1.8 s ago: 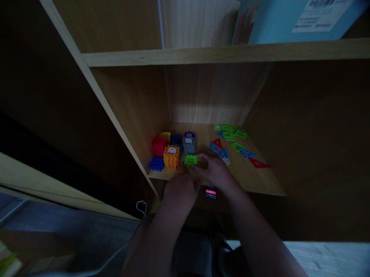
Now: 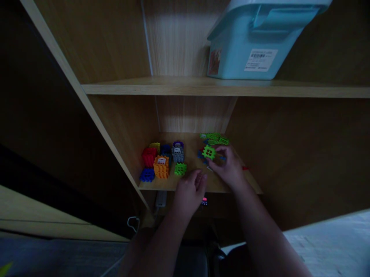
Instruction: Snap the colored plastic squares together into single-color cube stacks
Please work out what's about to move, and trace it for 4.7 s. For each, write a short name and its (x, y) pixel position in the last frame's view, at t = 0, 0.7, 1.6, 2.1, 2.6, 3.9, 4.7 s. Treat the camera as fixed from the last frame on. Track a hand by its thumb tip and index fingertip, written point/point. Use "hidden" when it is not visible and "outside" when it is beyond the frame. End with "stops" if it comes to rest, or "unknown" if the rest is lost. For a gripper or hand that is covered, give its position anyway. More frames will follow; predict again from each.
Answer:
green plastic square: (209, 152) (188, 162) (192, 159) (180, 168) stops
left hand: (204, 177)/(205, 174) (184, 163)/(185, 173) (214, 186)/(202, 198) (221, 207)/(205, 205) (221, 207)/(205, 204) (221, 207)/(207, 204) (220, 200)/(207, 203)
right hand: (209, 158)/(216, 151) (192, 173)/(195, 162) (195, 167)/(198, 160) (185, 173)/(186, 166) (185, 174)/(186, 166) (185, 175)/(186, 166) (209, 146)/(209, 141)

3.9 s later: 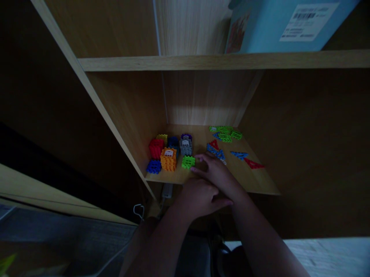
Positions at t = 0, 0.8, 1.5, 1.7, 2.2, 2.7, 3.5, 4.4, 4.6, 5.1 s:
green plastic square: (225, 131) (225, 132) (222, 131) (221, 130) (210, 167) (199, 157) (203, 153) (189, 160) stops
left hand: (231, 205)/(215, 200) (231, 198)/(215, 199) (228, 193)/(217, 198) (219, 179)/(216, 184) (205, 162)/(204, 167) (194, 158)/(188, 160) (201, 165)/(193, 164) (229, 193)/(217, 200) (229, 193)/(216, 199) (227, 191)/(216, 197)
right hand: (193, 168)/(194, 159) (219, 140)/(220, 135) (220, 138)/(222, 134) (220, 135)/(223, 133) (206, 164)/(211, 171) (202, 169)/(205, 155) (206, 164)/(211, 154) (193, 167)/(195, 160) stops

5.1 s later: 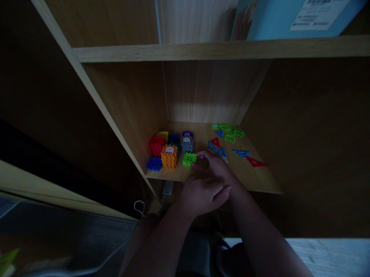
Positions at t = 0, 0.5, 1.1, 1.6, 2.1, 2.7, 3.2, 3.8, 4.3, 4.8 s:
green plastic square: (230, 138) (230, 138) (230, 138) (230, 138) (231, 137) (226, 146) (224, 148) (226, 147) (230, 146) (228, 143)
left hand: (229, 189)/(217, 195) (227, 188)/(217, 195) (227, 188)/(216, 194) (227, 187)/(216, 193) (227, 188)/(216, 193) (233, 195)/(230, 180) (234, 193)/(230, 177) (233, 193)/(229, 177) (238, 192)/(236, 173) (227, 177)/(224, 166)
right hand: (194, 164)/(195, 157) (195, 165)/(195, 157) (195, 165)/(196, 156) (229, 148)/(232, 139) (224, 147)/(228, 142) (228, 152)/(230, 144) (228, 151)/(226, 151) (232, 150)/(230, 150) (227, 150)/(232, 149) (226, 147)/(232, 141)

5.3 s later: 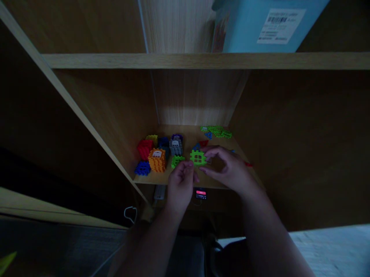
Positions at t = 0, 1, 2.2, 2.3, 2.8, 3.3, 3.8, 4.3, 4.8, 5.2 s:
green plastic square: (198, 158) (191, 155) (177, 161) stops
green plastic square: (227, 135) (227, 135) (227, 135) (227, 135) (227, 135) (227, 135) (227, 135) (223, 133) (222, 135) (211, 154)
left hand: (193, 162)/(194, 169) (189, 161)/(190, 179) (231, 215)/(208, 207) (232, 216)/(208, 208) (231, 215)/(209, 207) (231, 214)/(208, 208) (222, 193)/(206, 196) (221, 192)/(208, 195) (219, 188)/(208, 193) (214, 185)/(206, 191)
right hand: (202, 168)/(205, 157) (197, 164)/(199, 155) (183, 167)/(183, 158) (183, 167)/(183, 158) (183, 167)/(183, 158) (185, 164)/(185, 157) (221, 145)/(220, 145) (223, 137)/(226, 137) (218, 137)/(227, 135) (209, 159)/(214, 151)

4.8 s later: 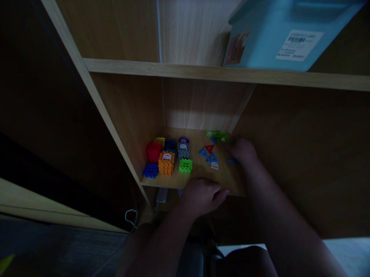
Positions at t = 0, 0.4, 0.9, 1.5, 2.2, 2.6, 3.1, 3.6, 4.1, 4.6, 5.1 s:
green plastic square: (228, 140) (218, 159) (217, 157) (213, 166) (214, 170) (212, 167) (217, 160) (208, 164) (205, 164) (212, 156) (188, 163)
left hand: (228, 194)/(215, 198) (223, 190)/(214, 196) (217, 182)/(214, 188) (214, 178)/(206, 156) (215, 183)/(207, 160) (212, 176)/(205, 158) (218, 182)/(210, 163) (204, 165)/(203, 171) (200, 163)/(199, 173) (211, 172)/(209, 191) (239, 223)/(210, 216)
right hand: (223, 143)/(232, 141) (215, 164)/(220, 156) (212, 162)/(217, 156) (216, 164)/(205, 168) (217, 181)/(215, 164) (214, 179)/(213, 164) (219, 165)/(220, 156) (212, 175)/(212, 160) (208, 176)/(209, 162) (214, 165)/(216, 154) (191, 169)/(192, 160)

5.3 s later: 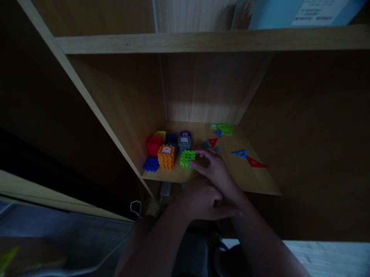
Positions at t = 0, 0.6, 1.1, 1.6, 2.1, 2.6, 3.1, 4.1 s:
left hand: (242, 218)/(213, 211) (240, 214)/(215, 210) (239, 214)/(214, 211) (240, 212)/(214, 210) (238, 213)/(214, 211) (238, 214)/(215, 212) (238, 214)/(214, 211) (223, 180)/(212, 192)
right hand: (191, 162)/(193, 154) (190, 163)/(192, 155) (191, 164)/(192, 155) (217, 151)/(215, 147) (198, 162)/(199, 151) (189, 166)/(192, 150) (190, 165)/(193, 150) (213, 159)/(220, 151)

